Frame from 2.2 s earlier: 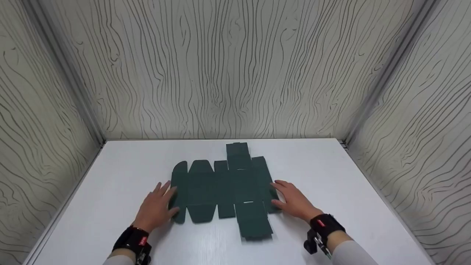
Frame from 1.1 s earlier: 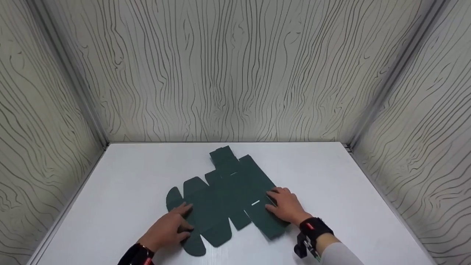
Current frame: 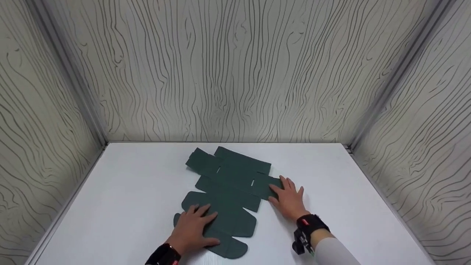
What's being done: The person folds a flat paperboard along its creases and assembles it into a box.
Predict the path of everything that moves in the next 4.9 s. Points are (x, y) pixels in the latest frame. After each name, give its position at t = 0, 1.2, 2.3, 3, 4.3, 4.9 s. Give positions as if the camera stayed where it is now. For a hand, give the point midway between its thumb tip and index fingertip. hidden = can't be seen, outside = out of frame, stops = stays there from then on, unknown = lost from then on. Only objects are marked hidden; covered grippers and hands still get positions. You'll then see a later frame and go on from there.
left hand: (226, 233) (221, 214) (184, 180) (186, 186) (191, 198) (192, 197)
right hand: (276, 198) (262, 207) (256, 210) unknown

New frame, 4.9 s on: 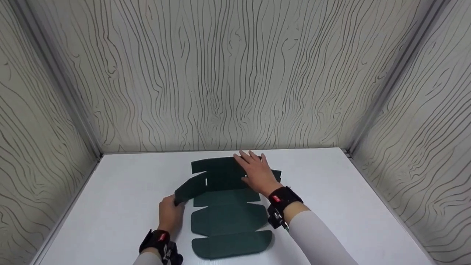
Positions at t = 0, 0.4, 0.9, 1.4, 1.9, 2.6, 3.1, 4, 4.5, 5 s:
left hand: (190, 209) (189, 210) (189, 210) (190, 206) (192, 187) (188, 185) (200, 193) (214, 191) (217, 190) (218, 188)
right hand: (244, 172) (245, 173) (246, 177) (245, 182) (246, 185) (245, 187) stops

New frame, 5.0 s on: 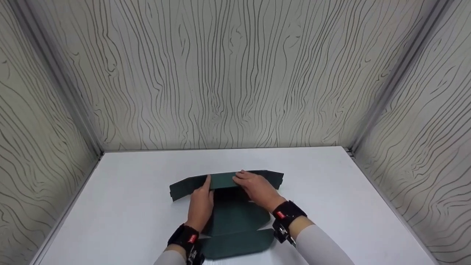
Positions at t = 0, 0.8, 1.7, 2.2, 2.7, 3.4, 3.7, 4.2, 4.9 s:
left hand: (218, 187) (211, 194) (203, 205) (209, 207) (211, 208) (207, 211) (204, 204) (207, 203) (218, 206)

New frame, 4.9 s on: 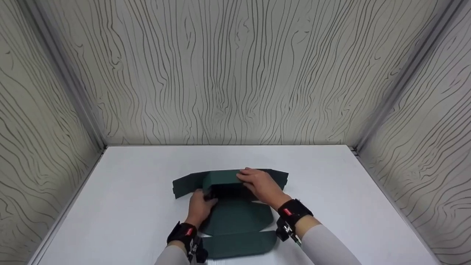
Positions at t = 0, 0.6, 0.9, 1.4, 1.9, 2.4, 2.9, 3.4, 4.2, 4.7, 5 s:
left hand: (222, 203) (213, 199) (214, 193) (220, 194) (216, 194) (191, 182) (199, 189) (206, 190) (221, 200) stops

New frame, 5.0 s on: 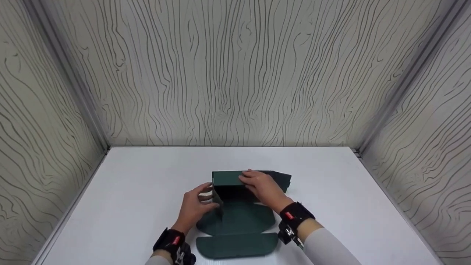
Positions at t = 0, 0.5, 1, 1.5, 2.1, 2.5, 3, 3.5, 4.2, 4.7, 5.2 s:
left hand: (223, 199) (224, 194) (225, 195) (223, 196) (222, 196) (221, 199) (221, 193) (230, 186) stops
right hand: (248, 187) (248, 187) (248, 188) (248, 188) (248, 188) (248, 189) (247, 188) (248, 188) (277, 179) (265, 187) (258, 189)

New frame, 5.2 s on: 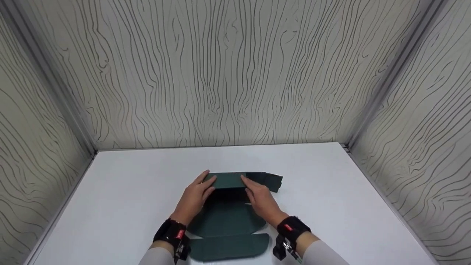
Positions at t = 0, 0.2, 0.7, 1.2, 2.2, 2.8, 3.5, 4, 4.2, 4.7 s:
right hand: (249, 188) (249, 187) (248, 186) (251, 188) (260, 199) (259, 200) (258, 199) (252, 196) (251, 197) (248, 200)

